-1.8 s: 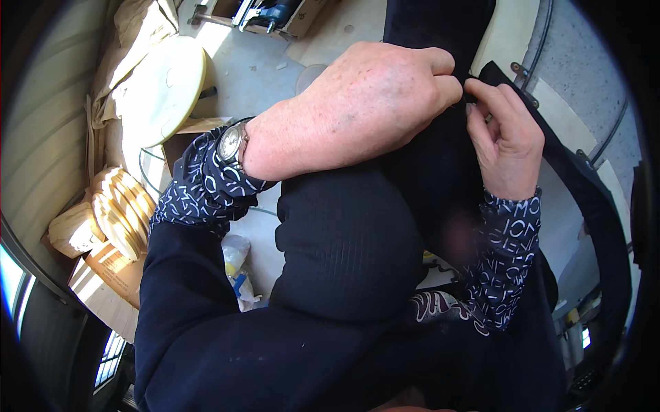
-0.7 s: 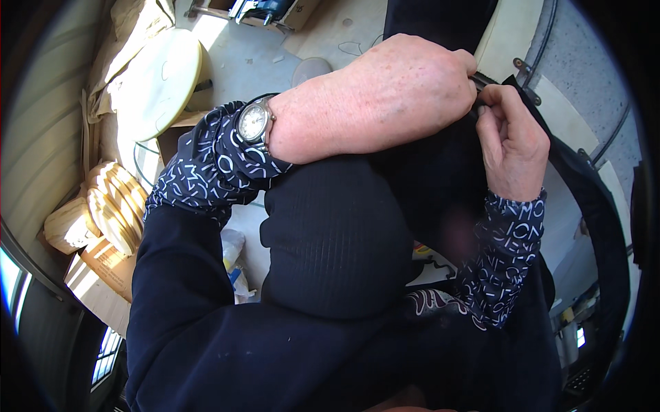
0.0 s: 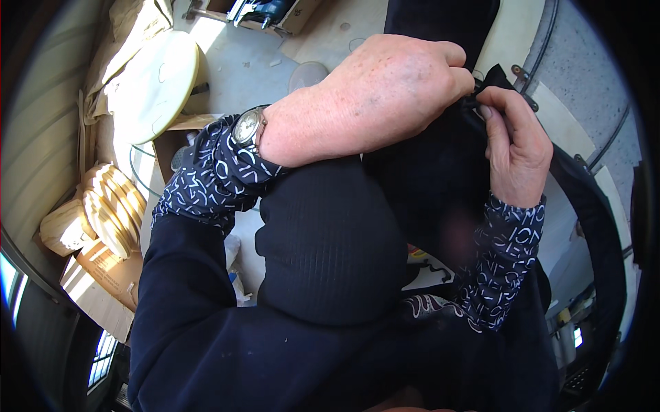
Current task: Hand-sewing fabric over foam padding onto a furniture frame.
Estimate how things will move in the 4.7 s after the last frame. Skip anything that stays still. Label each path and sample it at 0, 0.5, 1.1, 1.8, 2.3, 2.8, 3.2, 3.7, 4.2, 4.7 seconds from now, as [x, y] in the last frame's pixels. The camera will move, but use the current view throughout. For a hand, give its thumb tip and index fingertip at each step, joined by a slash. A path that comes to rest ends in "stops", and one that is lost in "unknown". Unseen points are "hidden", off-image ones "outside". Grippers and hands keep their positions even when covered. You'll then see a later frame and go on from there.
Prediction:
sewing needle with black thread: [470, 97] [468, 95] [458, 97] [467, 107] [459, 112] [459, 115] [458, 110] [451, 111] stops
left hand: [442, 96]/[449, 88] [441, 95]/[453, 87] [449, 89]/[452, 83] [459, 89]/[464, 91] [450, 98]/[451, 99] [453, 103]/[454, 103] [447, 99]/[455, 94] [441, 97]/[451, 94] [436, 96]/[440, 90] [437, 90]/[442, 85]
right hand: [486, 105]/[487, 94] [472, 111]/[477, 86] [463, 152]/[454, 127] [471, 159]/[476, 121] [457, 161]/[463, 119] [459, 165]/[458, 118] [458, 164]/[456, 115] [454, 164]/[452, 115] [461, 156]/[464, 130] [472, 124]/[476, 112]

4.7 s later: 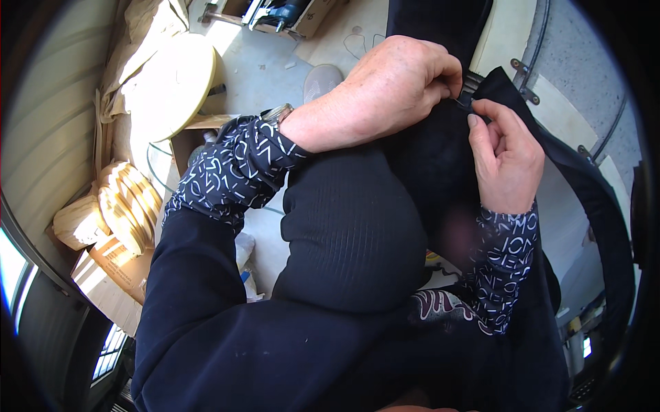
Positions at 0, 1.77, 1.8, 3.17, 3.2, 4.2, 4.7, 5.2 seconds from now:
sewing needle with black thread: [459, 102] hidden hidden [501, 104] [501, 104] [484, 112] [477, 115] hidden
long black fabric strip: [592, 187] [611, 261] [614, 263] [616, 236] [616, 235] [608, 217] stops
right hand: [478, 117]/[482, 107] [538, 131]/[534, 121] [559, 130]/[555, 117] [513, 107]/[517, 96] [512, 107]/[515, 96] [505, 112]/[503, 102] [496, 120]/[498, 112] [498, 115]/[498, 104]

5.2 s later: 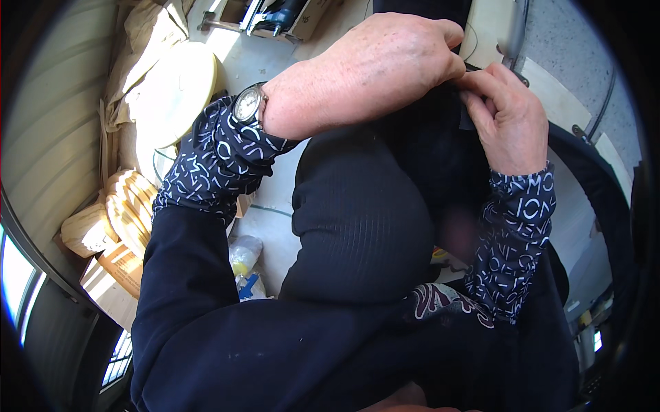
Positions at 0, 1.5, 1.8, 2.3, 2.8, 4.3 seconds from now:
sewing needle with black thread: hidden [471, 81] [460, 73] [444, 69] [443, 74] [437, 70]
long black fabric strip: [592, 173] [578, 172] stops
left hand: [444, 76]/[448, 72] [459, 64]/[465, 57] [437, 81]/[439, 76] [424, 76]/[426, 68] [424, 78]/[424, 70] [425, 84]/[421, 72]
right hand: [468, 90]/[467, 79] [478, 87]/[475, 75] [474, 74]/[467, 70] [464, 58]/[453, 65] [460, 58]/[448, 72] [450, 55]/[438, 74]

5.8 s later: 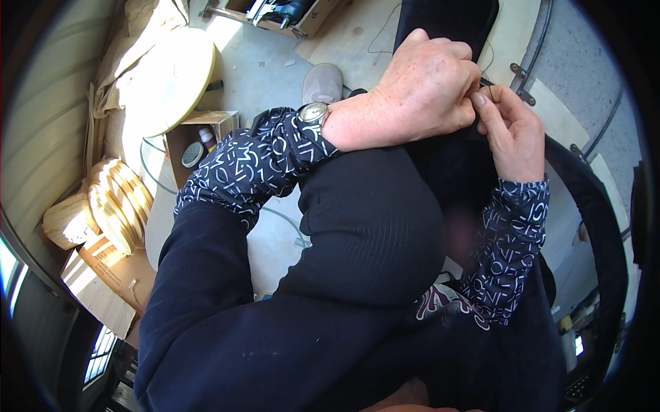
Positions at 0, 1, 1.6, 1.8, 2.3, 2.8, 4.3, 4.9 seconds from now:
sewing needle with black thread: [475, 93] [455, 88] [469, 63] [411, 29] [217, 60] [173, 112] [491, 110] [501, 107]
long black fabric strip: [588, 192] [588, 192] [588, 192] [588, 192] [588, 192] [588, 192] [603, 204] [606, 212]
left hand: [464, 100]/[460, 90] [444, 82]/[445, 77] [461, 42]/[457, 51] [405, 14]/[410, 27] [193, 63]/[196, 67] [162, 104]/[163, 106] [471, 112]/[480, 104] [474, 114]/[485, 105]
right hand: [477, 93]/[476, 102] [479, 87]/[469, 97] [489, 88]/[477, 89] [499, 90]/[486, 99] [616, 153]/[600, 152] [533, 112]/[544, 104] [504, 109]/[503, 101] [510, 113]/[510, 107]

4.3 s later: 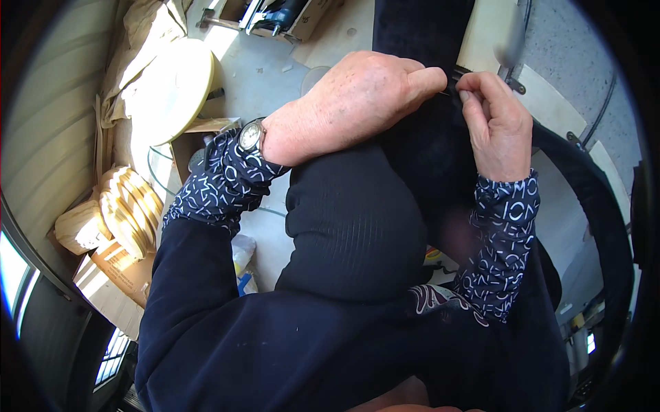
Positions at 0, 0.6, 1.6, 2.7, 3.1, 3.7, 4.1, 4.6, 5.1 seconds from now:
sewing needle with black thread: [444, 93] [455, 88] hidden [446, 84] [450, 90] [464, 100] [410, 32] [289, 13] [191, 71]
long black fabric strip: [586, 181] [589, 188] [580, 170] [583, 170] [582, 174] [597, 110] stops
left hand: [423, 98]/[432, 88] [426, 100]/[436, 89] [428, 91]/[435, 80] [434, 77]/[436, 70] [444, 87]/[440, 78] [444, 95]/[454, 84] [380, 22]/[402, 35] [285, 25]/[300, 34] [194, 73]/[197, 63]
right hand: [464, 91]/[463, 82] [470, 94]/[469, 87] [463, 94]/[457, 81] [468, 94]/[466, 87] [467, 96]/[466, 89] [476, 107]/[482, 110] [428, 107]/[422, 79] [450, 93]/[455, 81] [528, 147]/[505, 125]

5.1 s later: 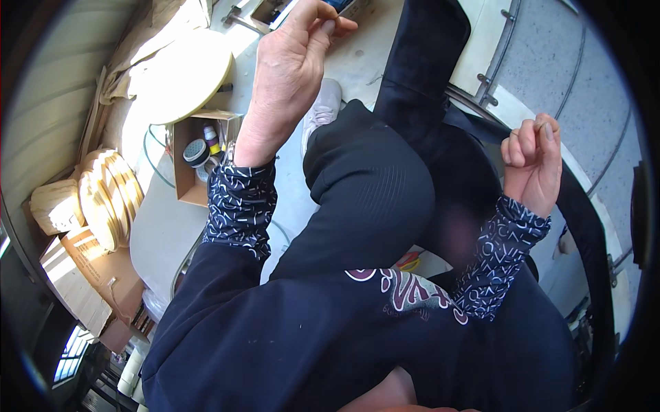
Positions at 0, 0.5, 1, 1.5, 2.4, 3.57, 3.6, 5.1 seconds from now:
sewing needle with black thread: [338, 19] [545, 172] [548, 229] [543, 283] [537, 270] [498, 237] [499, 236] [486, 326]
left hand: [341, 21]/[349, 15] [560, 219]/[546, 191] [541, 333]/[525, 329] [542, 322]/[512, 311] [527, 293]/[513, 272] [493, 258]/[484, 241] [491, 257]/[482, 241] [495, 227]/[500, 239]
right hand: [546, 126]/[534, 114] [571, 220]/[552, 212] [555, 317]/[537, 309] [533, 294]/[528, 282] [516, 273]/[519, 272] [489, 249]/[492, 242] [488, 249]/[490, 243] outside

